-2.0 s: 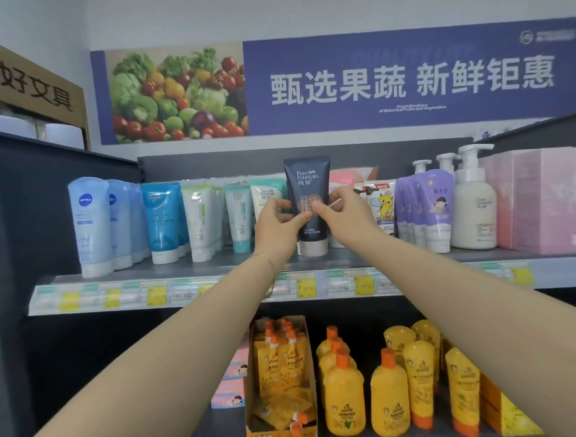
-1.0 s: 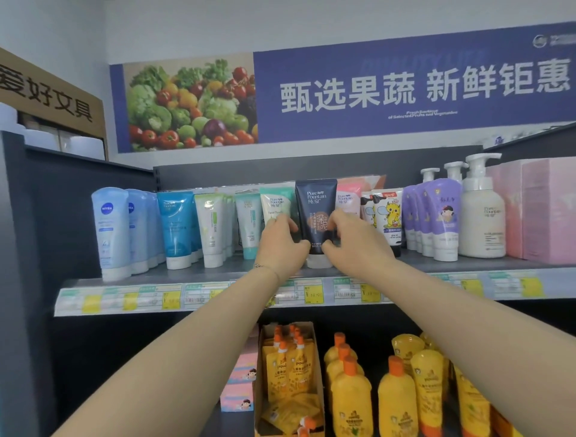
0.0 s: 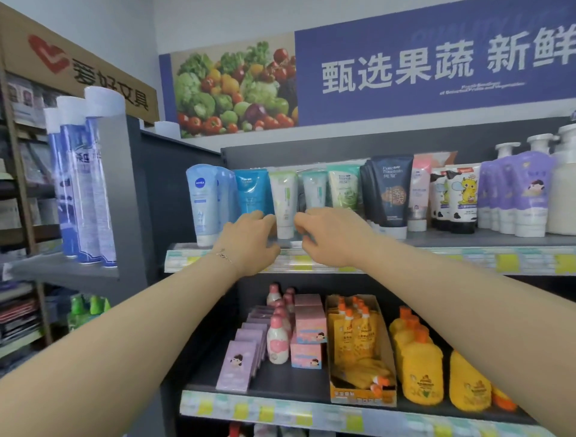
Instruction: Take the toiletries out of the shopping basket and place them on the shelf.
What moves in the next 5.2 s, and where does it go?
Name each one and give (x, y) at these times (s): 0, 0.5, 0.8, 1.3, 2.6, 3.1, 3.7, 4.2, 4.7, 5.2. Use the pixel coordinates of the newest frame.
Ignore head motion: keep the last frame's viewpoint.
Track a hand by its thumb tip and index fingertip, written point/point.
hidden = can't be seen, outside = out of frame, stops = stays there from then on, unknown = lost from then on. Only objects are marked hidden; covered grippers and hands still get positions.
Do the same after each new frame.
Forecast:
white and lime tube: (284, 205) (284, 205) (284, 205) (284, 205) (284, 205) (284, 205) (284, 205) (284, 205) (284, 205) (282, 193)
left hand: (277, 240)/(273, 230) (210, 229)/(196, 207) (220, 226)/(201, 212) (217, 235)/(220, 220) (218, 236)/(223, 222) (214, 234)/(206, 222) (250, 225)/(246, 220) (260, 225)/(256, 220) (273, 228)/(267, 225) (282, 227)/(283, 222)
right hand: (300, 232)/(300, 228) (229, 228)/(235, 216) (209, 215)/(220, 219) (200, 220)/(209, 219) (205, 222)/(216, 218) (228, 225)/(236, 229) (258, 221)/(256, 223) (259, 221)/(255, 224) (278, 217)/(292, 224) (290, 228)/(288, 231)

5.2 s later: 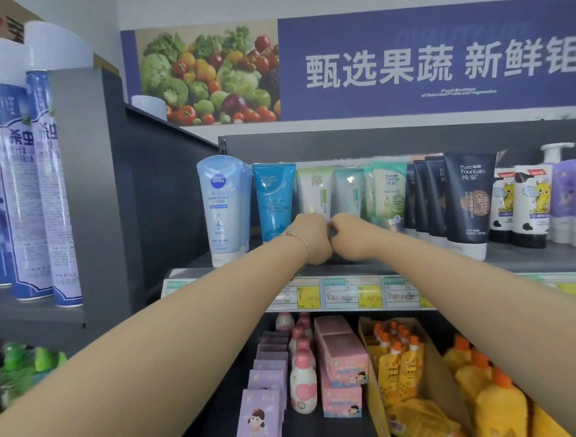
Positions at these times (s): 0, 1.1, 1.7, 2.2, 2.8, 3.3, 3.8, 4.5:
left hand: (321, 240)/(318, 234) (322, 242)/(316, 237) (382, 232)/(376, 237) (388, 233)/(384, 232) (391, 233)/(387, 231) (391, 236)/(383, 241) (368, 233)/(362, 236) (357, 236)/(351, 231)
right hand: (330, 241)/(328, 245) (332, 240)/(337, 247) (392, 226)/(389, 227) (390, 226)/(383, 229) (392, 226)/(384, 232) (391, 225)/(387, 232) (377, 231)/(374, 238) (363, 230)/(352, 235)

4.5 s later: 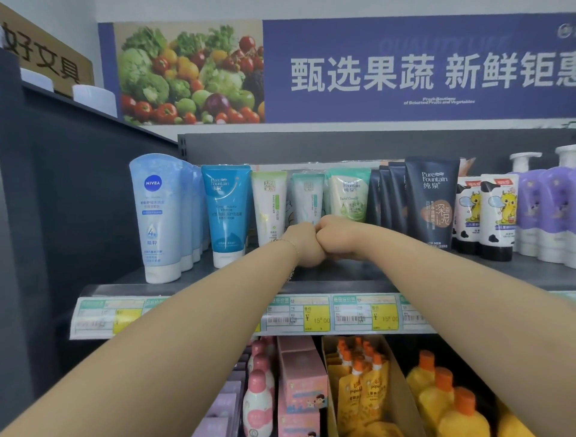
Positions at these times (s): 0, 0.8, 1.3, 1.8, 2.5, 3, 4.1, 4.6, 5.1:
pale teal tube: (307, 201) (306, 195) (309, 213) stops
left hand: (319, 246)/(315, 240) (332, 244)/(320, 243) (375, 254)/(366, 260) (428, 249)/(403, 256) (452, 245)/(419, 223) (457, 247)/(420, 220) (470, 246)/(452, 249) (553, 254)/(532, 247) outside/(562, 225)
right hand: (324, 240)/(312, 245) (329, 234)/(330, 246) (391, 247)/(393, 256) (473, 255)/(471, 257) (431, 233)/(414, 224) (437, 238)/(416, 236) (475, 239)/(474, 241) outside outside

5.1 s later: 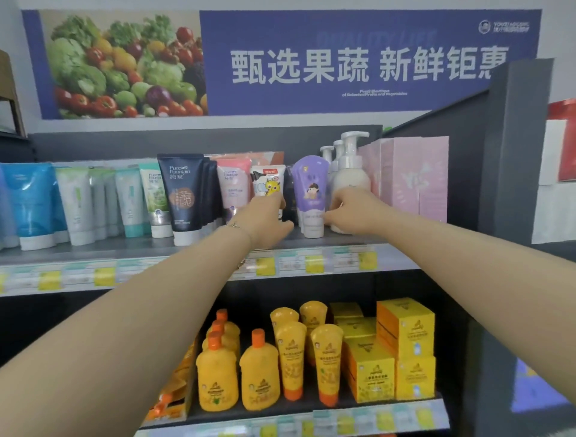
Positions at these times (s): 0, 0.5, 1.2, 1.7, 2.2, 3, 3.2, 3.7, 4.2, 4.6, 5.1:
left hand: (292, 220)/(285, 204) (324, 217)/(309, 216) (317, 216)/(312, 217) (317, 216)/(309, 218) (300, 215)/(296, 217) (271, 224)/(271, 217) (270, 226)/(269, 216) (270, 224)/(268, 218) (245, 219)/(243, 217) stops
right hand: (324, 216)/(331, 221) (312, 217)/(319, 219) (312, 214)/(314, 216) (311, 213)/(313, 215) (324, 209)/(334, 216) (269, 215)/(270, 213) (274, 220)/(272, 222) (270, 217)/(268, 220) (241, 206)/(239, 206) (239, 207)/(238, 207) (238, 210)/(240, 212)

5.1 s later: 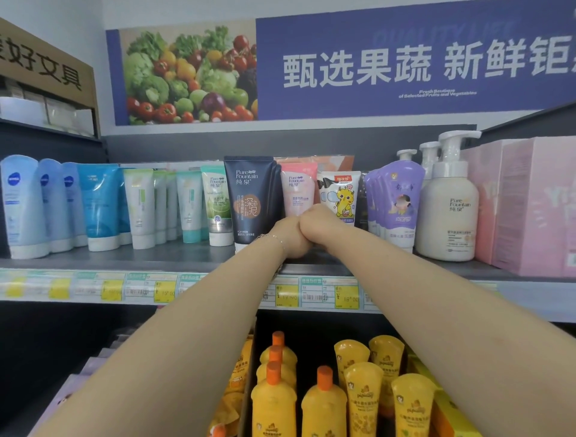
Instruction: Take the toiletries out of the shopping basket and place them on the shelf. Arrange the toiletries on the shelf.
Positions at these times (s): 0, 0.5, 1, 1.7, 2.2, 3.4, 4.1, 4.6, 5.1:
left hand: (305, 234)/(306, 231) (313, 231)/(314, 231) (314, 265)/(319, 255) (190, 395)/(204, 376) outside outside outside outside outside
right hand: (304, 222)/(304, 223) (331, 224)/(333, 231) (312, 245)/(321, 242) (210, 390)/(229, 400) outside outside outside outside outside

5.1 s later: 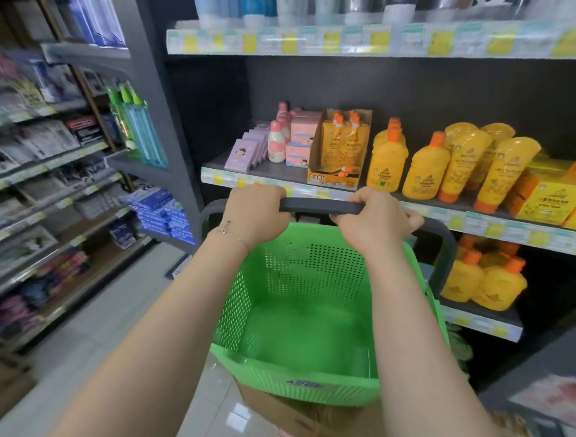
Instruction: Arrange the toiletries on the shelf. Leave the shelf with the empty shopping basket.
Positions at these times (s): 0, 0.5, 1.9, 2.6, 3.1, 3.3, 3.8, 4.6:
green shopping basket: (311, 311) (134, 426) outside outside outside outside hidden hidden
left hand: (283, 206)/(277, 209) (120, 263)/(107, 271) outside unknown
right hand: (341, 208)/(346, 202) (197, 240)/(199, 237) outside outside unknown

